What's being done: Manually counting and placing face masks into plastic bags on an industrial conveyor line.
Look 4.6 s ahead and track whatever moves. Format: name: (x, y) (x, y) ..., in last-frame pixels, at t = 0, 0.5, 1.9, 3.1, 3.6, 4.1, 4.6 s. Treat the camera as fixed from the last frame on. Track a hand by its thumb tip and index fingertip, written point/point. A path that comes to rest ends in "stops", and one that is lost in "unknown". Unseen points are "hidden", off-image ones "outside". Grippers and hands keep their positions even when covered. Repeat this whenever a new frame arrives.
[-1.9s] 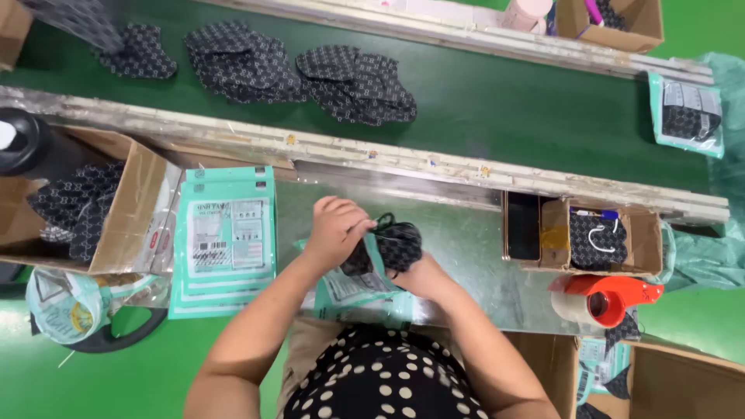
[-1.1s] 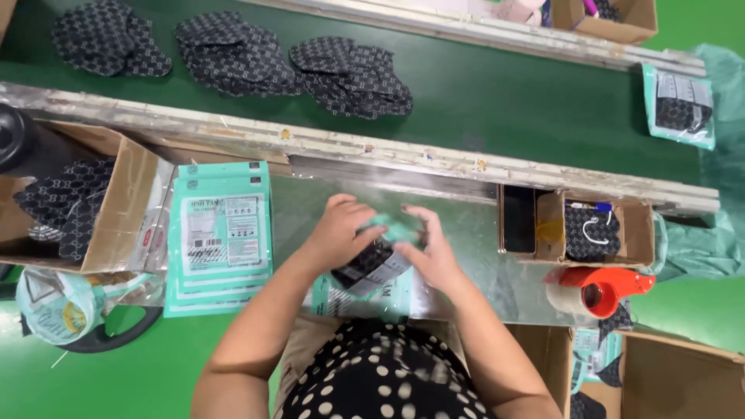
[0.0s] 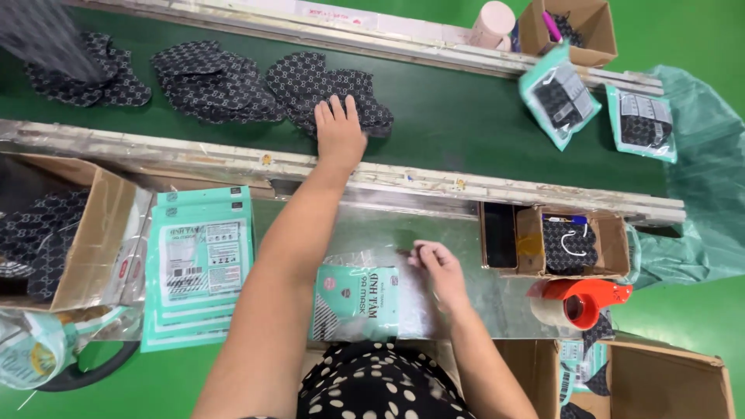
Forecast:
stack of black patterned masks: (329, 93) (398, 240) (399, 257) (400, 250) (375, 251) (354, 282) (361, 289)
teal plastic mask bag: (201, 253) (201, 253) (203, 268) (321, 249) (332, 287) (354, 277) (361, 285)
left hand: (357, 129)/(348, 92) (376, 272)/(371, 218) (226, 226)/(210, 226) (353, 285)/(367, 268) (344, 233)/(344, 234) (369, 261)/(362, 251) (374, 262)/(370, 258)
right hand: (424, 250)/(416, 245) (410, 263)/(430, 219) (383, 266)/(382, 250) (381, 263)/(379, 252) (380, 272)/(376, 259) (382, 277)/(387, 262) (377, 265)/(375, 260)

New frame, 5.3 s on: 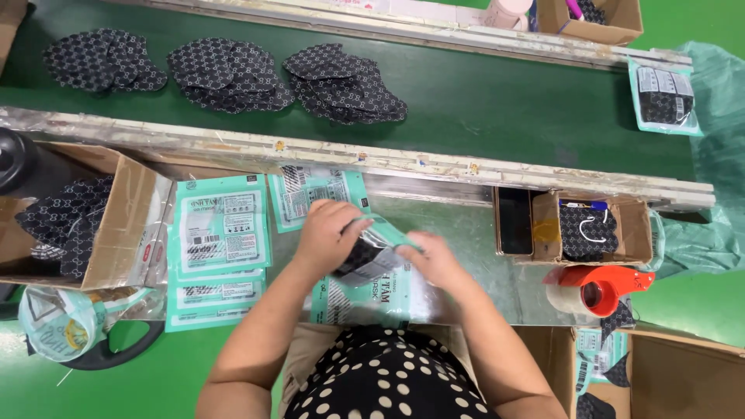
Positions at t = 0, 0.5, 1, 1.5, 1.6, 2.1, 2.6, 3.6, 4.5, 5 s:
stack of black patterned masks: (361, 254) (554, 93) stops
teal plastic mask bag: (370, 248) (551, 84) stops
stack of black patterned masks: (343, 85) (337, 69) (408, 218) (405, 231) (407, 236) (395, 262) (414, 242) (404, 235) (371, 280) (498, 151)
teal plastic mask bag: (317, 194) (317, 194) (317, 194) (317, 194) (317, 194) (315, 200) (341, 234) (362, 259) (373, 283) (489, 159)
left hand: (367, 223)/(362, 220) (364, 116)/(345, 70) (375, 241)/(365, 187) (391, 267)/(384, 200) (396, 269)/(390, 200) (352, 216)/(354, 189) (347, 211)/(345, 202) (367, 217)/(363, 219) (391, 246)/(385, 244) (353, 146)/(336, 116)
right hand: (399, 251)/(399, 250) (427, 238)/(421, 231) (423, 237)/(435, 208) (394, 264)/(446, 210) (395, 268)/(430, 213) (399, 263)/(399, 228) (415, 260)/(407, 239) (395, 269)/(396, 250) (395, 254)/(392, 250) (489, 213)/(480, 207)

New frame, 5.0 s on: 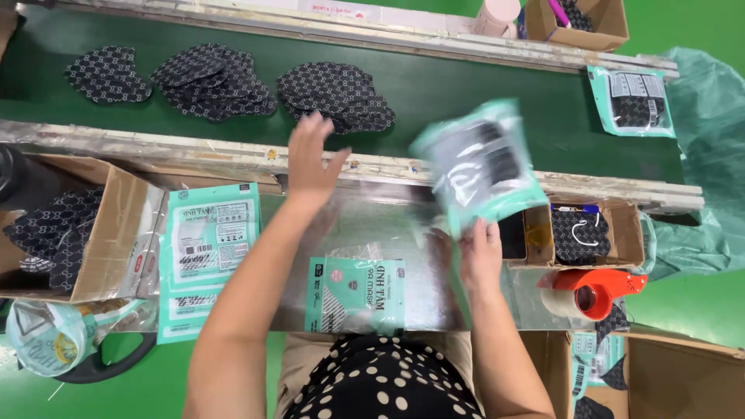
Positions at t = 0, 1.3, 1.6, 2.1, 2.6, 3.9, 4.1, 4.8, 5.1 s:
stack of black patterned masks: (489, 157) (562, 116) stops
teal plastic mask bag: (480, 165) (554, 108) stops
stack of black patterned masks: (334, 97) (381, 256) (398, 244) (393, 252) (383, 259) (340, 289) (352, 292) (584, 115) (584, 115)
teal plastic mask bag: (212, 233) (212, 233) (208, 239) (211, 239) (275, 234) (348, 289) (352, 295) (579, 108) (579, 108)
stack of black patterned masks: (213, 81) (213, 81) (213, 81) (213, 81) (213, 81) (213, 81) (213, 81) (213, 81) (199, 73)
left hand: (346, 154)/(329, 125) (358, 257)/(364, 226) (244, 200)/(247, 195) (230, 204)/(218, 204) (308, 243)/(310, 236) (364, 259)/(361, 254) (369, 263)/(364, 257) (266, 138)/(227, 105) (253, 119)/(217, 82)
right hand: (481, 219)/(473, 212) (378, 273)/(391, 235) (394, 262)/(396, 251) (394, 259)/(400, 242) (371, 285)/(371, 237) (377, 273)/(378, 244) (373, 265)/(371, 260) (429, 228)/(430, 218) (402, 252)/(403, 245)

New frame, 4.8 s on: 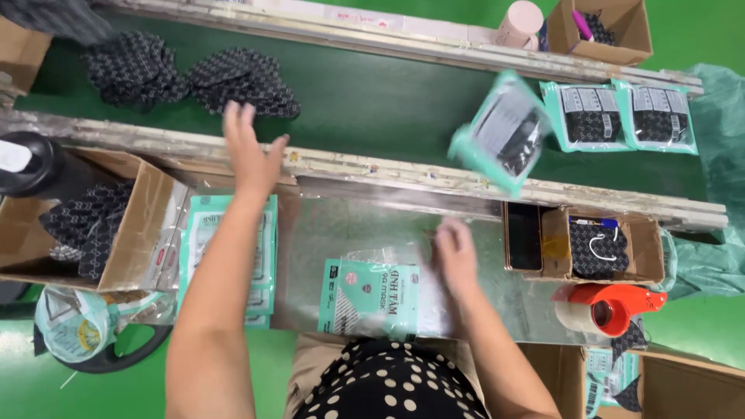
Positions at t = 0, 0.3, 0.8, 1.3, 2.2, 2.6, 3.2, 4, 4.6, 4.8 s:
stack of black patterned masks: (241, 83) (237, 79) (403, 225) (388, 251) (390, 250) (404, 236) (365, 282) (353, 272) (539, 120) (539, 120)
teal plastic mask bag: (209, 242) (209, 242) (209, 242) (209, 242) (265, 229) (331, 235) (355, 281) (361, 272) (535, 112) (535, 112)
stack of black patterned masks: (134, 71) (134, 71) (134, 71) (134, 71) (134, 71) (134, 71) (134, 71) (134, 71) (240, 77) (279, 88)
left hand: (285, 139)/(249, 105) (271, 120)/(239, 82) (372, 252)/(375, 214) (366, 262)/(370, 216) (309, 226)/(303, 216) (362, 268)/(372, 249) (380, 256)/(377, 253) (364, 241)/(355, 240) (269, 115)/(247, 86) (285, 111)/(285, 109)
right hand: (440, 234)/(442, 224) (412, 256)/(413, 249) (403, 232)/(411, 213) (384, 277)/(393, 235) (379, 274)/(379, 261) (381, 263)/(380, 257) (374, 288)/(369, 281) (383, 258)/(392, 259) (411, 253)/(411, 248) (411, 245)/(415, 231)

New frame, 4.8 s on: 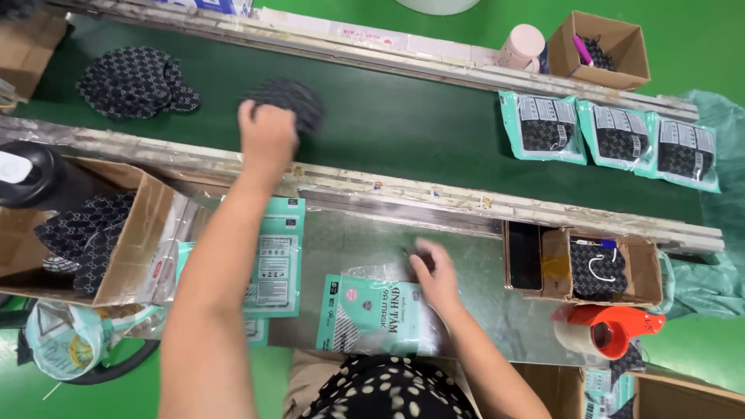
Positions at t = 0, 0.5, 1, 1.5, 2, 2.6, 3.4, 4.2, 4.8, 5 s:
stack of black patterned masks: (283, 107) (383, 261) (372, 294) (359, 323) (392, 286) (381, 291) (373, 337) (323, 361) (354, 387) (343, 383)
teal plastic mask bag: (275, 265) (275, 265) (241, 277) (245, 278) (269, 278) (311, 300) (336, 390) (329, 346) (362, 373) (352, 367)
left hand: (289, 126)/(289, 124) (376, 288)/(358, 226) (268, 240)/(258, 227) (266, 238)/(252, 231) (305, 255)/(293, 245) (338, 290)/(341, 276) (348, 311)/(345, 311) (337, 302)/(331, 294) (340, 328)/(345, 317) (328, 312)/(331, 305)
right hand: (412, 262)/(417, 247) (386, 289)/(416, 237) (377, 300)/(378, 273) (385, 312)/(390, 261) (389, 306)/(381, 294) (375, 298)/(380, 278) (358, 311)/(360, 287) (366, 326)/(361, 311) (362, 329)/(362, 320) (358, 326)/(360, 316)

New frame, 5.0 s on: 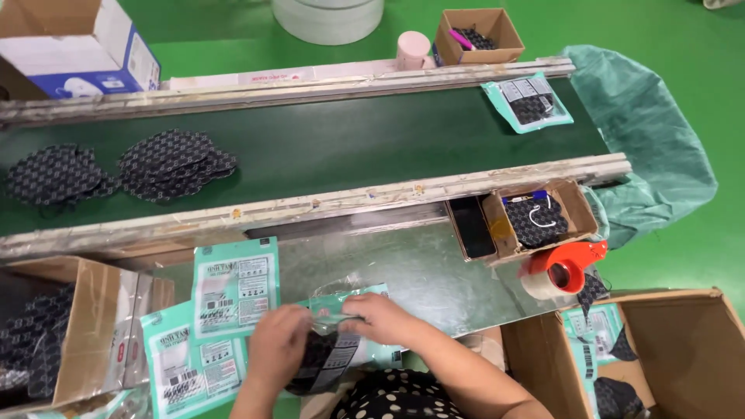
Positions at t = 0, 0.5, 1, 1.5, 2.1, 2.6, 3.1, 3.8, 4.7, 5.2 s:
stack of black patterned masks: (320, 358) (423, 126) stops
teal plastic mask bag: (326, 343) (418, 120) stops
stack of black patterned masks: (176, 165) (176, 165) (230, 182) (342, 262) (345, 282) (361, 271) (370, 245) (330, 297) (323, 326) (319, 322)
teal plastic mask bag: (236, 286) (236, 286) (236, 286) (236, 286) (236, 286) (237, 293) (292, 261) (306, 305) (325, 327) (313, 321)
left hand: (308, 321)/(308, 315) (209, 188)/(164, 162) (237, 199)/(239, 188) (339, 287)/(313, 243) (325, 299)/(326, 253) (245, 261)/(238, 257) (319, 285)/(318, 276) (320, 267)/(324, 267) (336, 284)/(332, 282) (322, 282)/(319, 282)
right hand: (342, 329)/(342, 319) (361, 289)/(361, 281) (358, 279)/(366, 243) (352, 285)/(372, 230) (353, 296)/(347, 265) (359, 284)/(352, 269) (359, 266)/(357, 262) (342, 303)/(339, 297) (348, 291)/(344, 285) (343, 287)/(339, 281)

